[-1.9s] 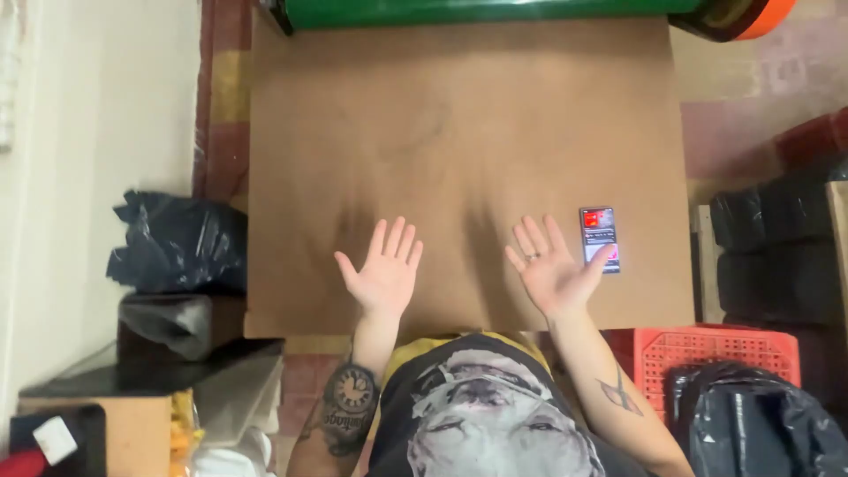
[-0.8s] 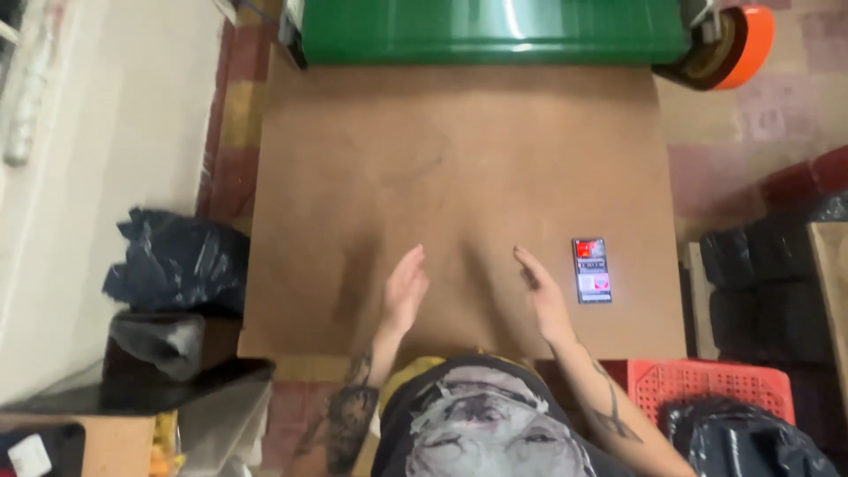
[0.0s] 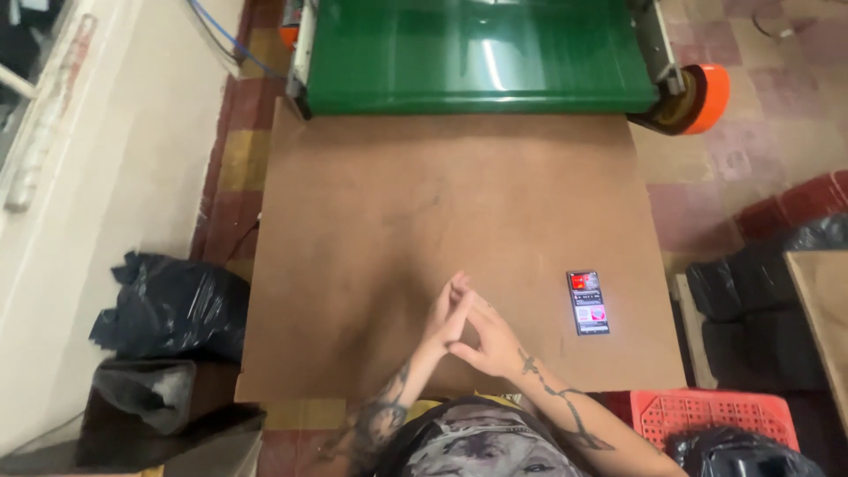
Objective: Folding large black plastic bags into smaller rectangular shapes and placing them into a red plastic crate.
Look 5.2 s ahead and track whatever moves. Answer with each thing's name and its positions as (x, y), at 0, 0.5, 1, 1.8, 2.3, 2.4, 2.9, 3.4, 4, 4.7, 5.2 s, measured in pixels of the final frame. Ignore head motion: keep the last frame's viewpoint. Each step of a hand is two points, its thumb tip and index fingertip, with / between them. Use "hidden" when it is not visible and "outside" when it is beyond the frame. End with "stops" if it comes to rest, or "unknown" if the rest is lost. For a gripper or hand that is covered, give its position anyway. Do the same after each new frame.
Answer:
smartphone with lit screen: (588, 302) (593, 294) (593, 292) (631, 342) (726, 407) (727, 407) (701, 404) (697, 405) stops
left hand: (471, 291)/(460, 272) (404, 358)/(394, 355) (396, 388)/(391, 409) (396, 391)/(387, 412) (431, 361)/(421, 376) (431, 362)/(423, 378) (418, 386)/(411, 407) (409, 392)/(398, 409) outside/(784, 448) outside outside
right hand: (440, 352)/(448, 295) (577, 330)/(621, 319) (573, 311)/(613, 293) (590, 363)/(609, 366) (691, 397)/(711, 434) (693, 395)/(710, 432) (668, 394)/(696, 425) (669, 399)/(697, 418) outside outside outside

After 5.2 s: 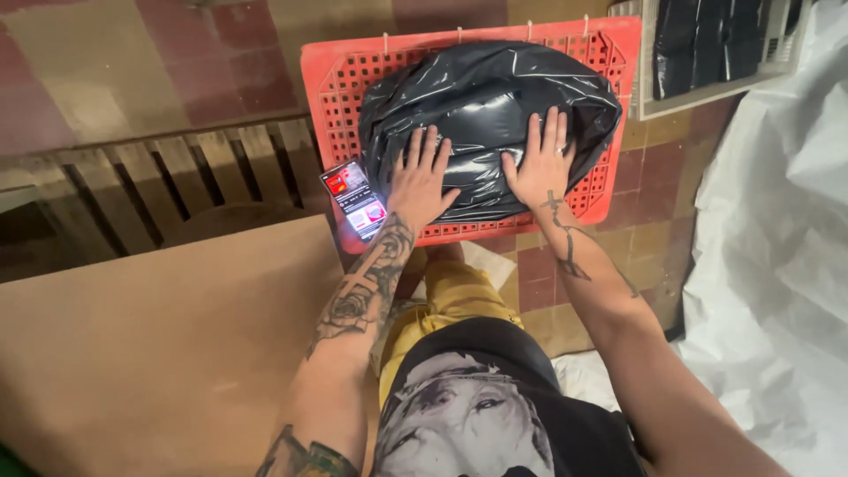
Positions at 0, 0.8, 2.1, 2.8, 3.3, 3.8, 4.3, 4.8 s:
left hand: (458, 192)/(447, 141) (303, 440)/(303, 435) (355, 449)/(310, 463) (339, 452)/(302, 463) (350, 451)/(310, 464) stops
right hand: (503, 157)/(534, 115) (326, 329)/(312, 311) (338, 376)/(270, 366) (338, 389)/(266, 379) (339, 381)/(266, 370) stops

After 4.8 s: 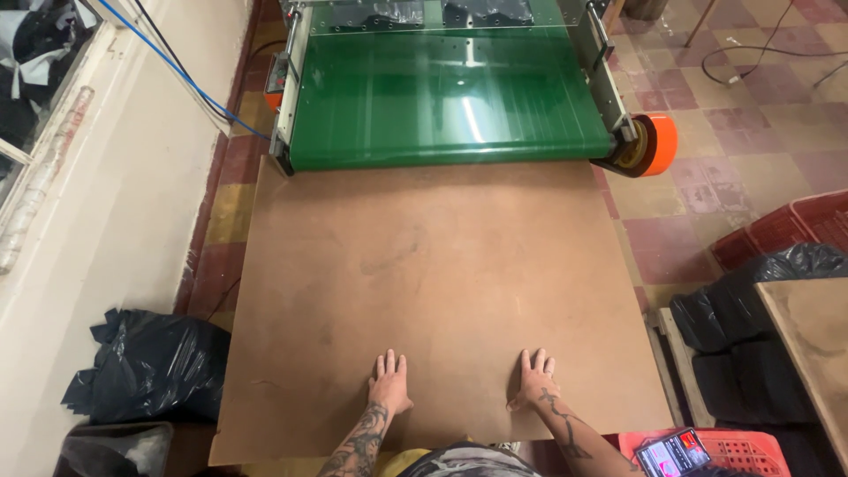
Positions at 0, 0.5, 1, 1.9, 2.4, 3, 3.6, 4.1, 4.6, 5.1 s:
stack of black plastic bags: (376, 13) (376, 13) (376, 13) (376, 13) hidden hidden hidden (364, 183) (355, 221) (321, 283)
stack of black plastic bags: (486, 12) (486, 12) (486, 12) (486, 12) hidden hidden hidden (513, 190) (507, 251) (507, 251)
left hand: (409, 406)/(401, 357) (410, 405)/(401, 357) (409, 404)/(401, 357) (410, 406)/(401, 357) (409, 407)/(401, 359) (404, 289)/(399, 290) (371, 206)/(375, 214) (366, 217)/(358, 218) (389, 343)/(377, 328) (267, 405)/(290, 407)
right hand: (508, 412)/(527, 350) (507, 412)/(526, 350) (508, 411)/(526, 351) (508, 412)/(527, 351) (509, 411)/(526, 353) (499, 301)/(504, 304) (510, 187)/(505, 194) (510, 271)/(510, 273) (434, 297)/(436, 294) (497, 375)/(492, 369)

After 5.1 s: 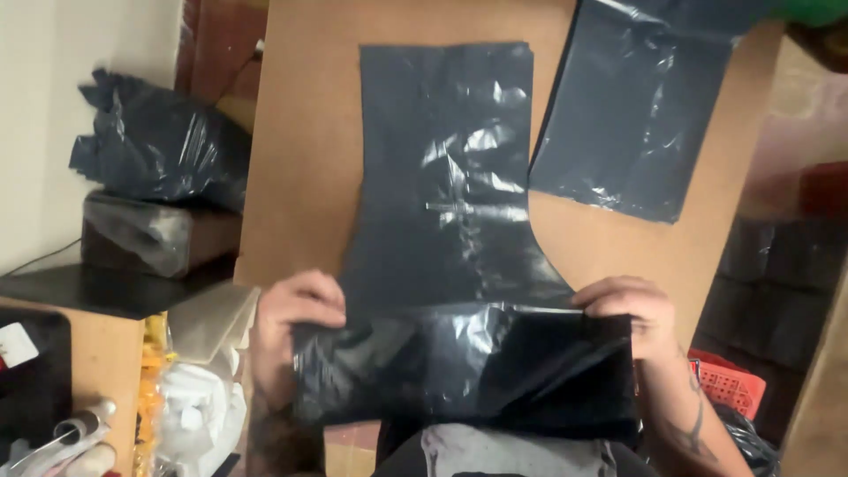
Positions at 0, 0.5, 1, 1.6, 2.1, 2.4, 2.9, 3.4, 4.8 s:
stack of black plastic bags: (448, 232) (439, 169) (439, 166) (412, 157) (429, 182) (428, 179) (428, 179) (431, 189) (436, 222)
left hand: (324, 339)/(347, 327) (366, 155)/(363, 159) (388, 142)/(377, 142) (360, 161)/(366, 159) (358, 213)/(365, 221) (444, 176)/(440, 149) (403, 181)/(389, 151) (419, 258)/(423, 232) (380, 266)/(376, 254)
right hand: (600, 337)/(588, 319) (499, 147)/(509, 141) (489, 129)/(523, 119) (526, 152)/(518, 143) (524, 221)/(501, 204) (448, 177)/(452, 151) (475, 189)/(492, 156) (481, 225)/(483, 215) (511, 255)/(520, 246)

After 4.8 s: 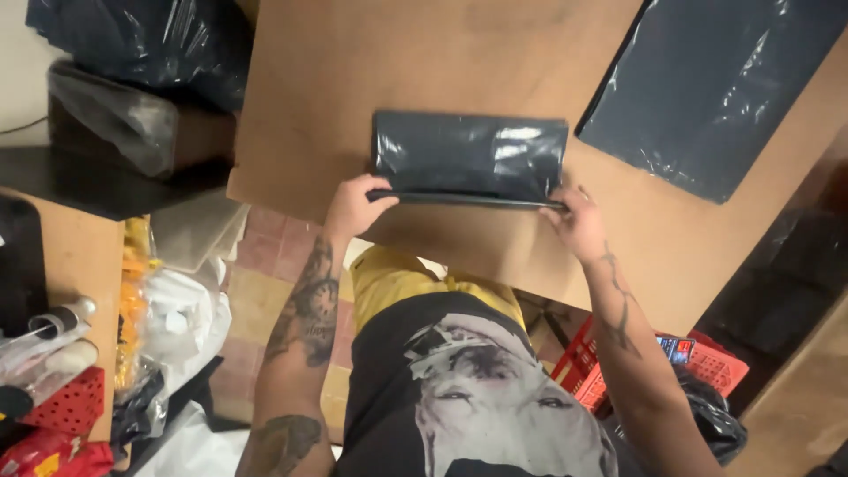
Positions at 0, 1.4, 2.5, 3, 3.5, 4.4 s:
stack of black plastic bags: (468, 162) (471, 166) (416, 164) (385, 146) stops
stack of black plastic bags: (709, 73) (709, 73) (709, 73) (709, 73) (693, 82) (719, 158)
left hand: (394, 201)/(391, 188) (388, 129)/(382, 132) (351, 161)/(343, 141) (612, 168)/(647, 141) (671, 127)/(672, 127) (563, 228)/(612, 211)
right hand: (539, 211)/(551, 202) (504, 179)/(527, 136) (565, 241)/(598, 213) (536, 335)/(542, 323) (585, 367)/(586, 359) (645, 253)/(631, 257)

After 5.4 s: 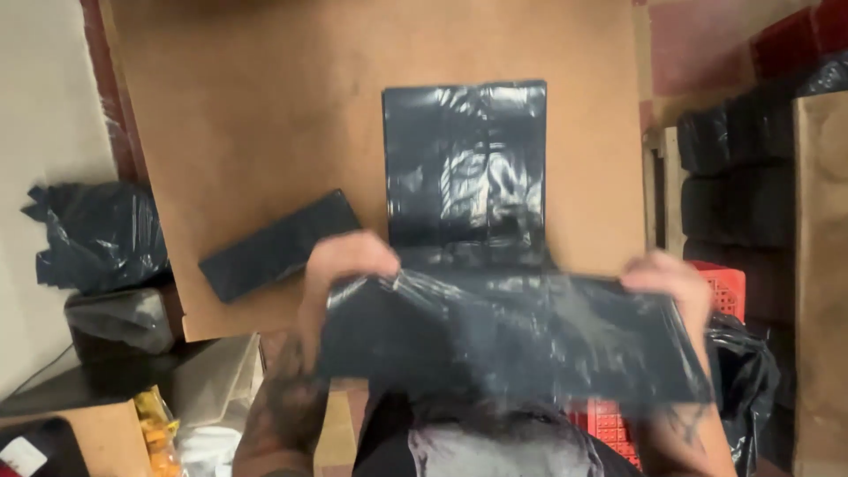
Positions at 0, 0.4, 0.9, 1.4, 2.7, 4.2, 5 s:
stack of black plastic bags: (470, 252) (470, 197) (471, 197) (467, 202) (470, 211) stops
left hand: (306, 365)/(393, 273) (401, 162)/(398, 167) (407, 158)/(399, 153) (407, 170)/(406, 166) (388, 237)/(409, 226) (436, 261)/(436, 231) (409, 253)/(406, 246)
right hand: (619, 292)/(622, 286) (535, 175)/(540, 172) (531, 163)/(537, 160) (517, 169)/(526, 161) (548, 226)/(533, 227) (530, 244)/(533, 223) (536, 255)/(540, 240)

